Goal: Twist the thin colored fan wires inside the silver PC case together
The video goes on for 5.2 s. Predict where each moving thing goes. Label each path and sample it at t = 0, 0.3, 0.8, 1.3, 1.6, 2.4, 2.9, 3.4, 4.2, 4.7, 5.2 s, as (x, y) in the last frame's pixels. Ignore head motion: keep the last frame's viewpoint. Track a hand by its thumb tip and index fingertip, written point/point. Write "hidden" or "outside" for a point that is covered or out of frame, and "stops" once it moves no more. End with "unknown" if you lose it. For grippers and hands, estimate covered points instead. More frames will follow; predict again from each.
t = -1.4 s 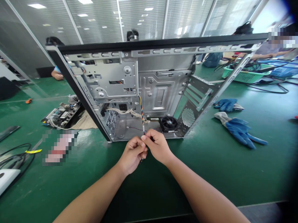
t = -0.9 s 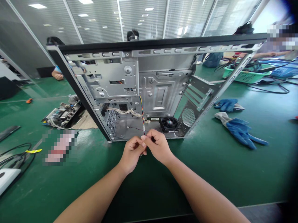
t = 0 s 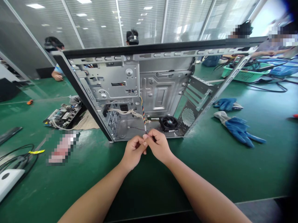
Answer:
right hand: (144, 136)/(151, 143) (144, 136)/(149, 143) (143, 137)/(151, 143) (143, 138)/(151, 144) (143, 137)/(150, 142) (147, 132)/(149, 136) (143, 134)/(147, 139) stops

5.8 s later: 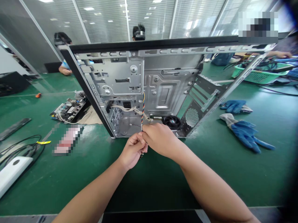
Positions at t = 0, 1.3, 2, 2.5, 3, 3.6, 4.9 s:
left hand: (146, 141)/(141, 144) (148, 144)/(142, 144) (143, 140)/(144, 143) (140, 140)/(142, 142) (142, 139)/(142, 144) stops

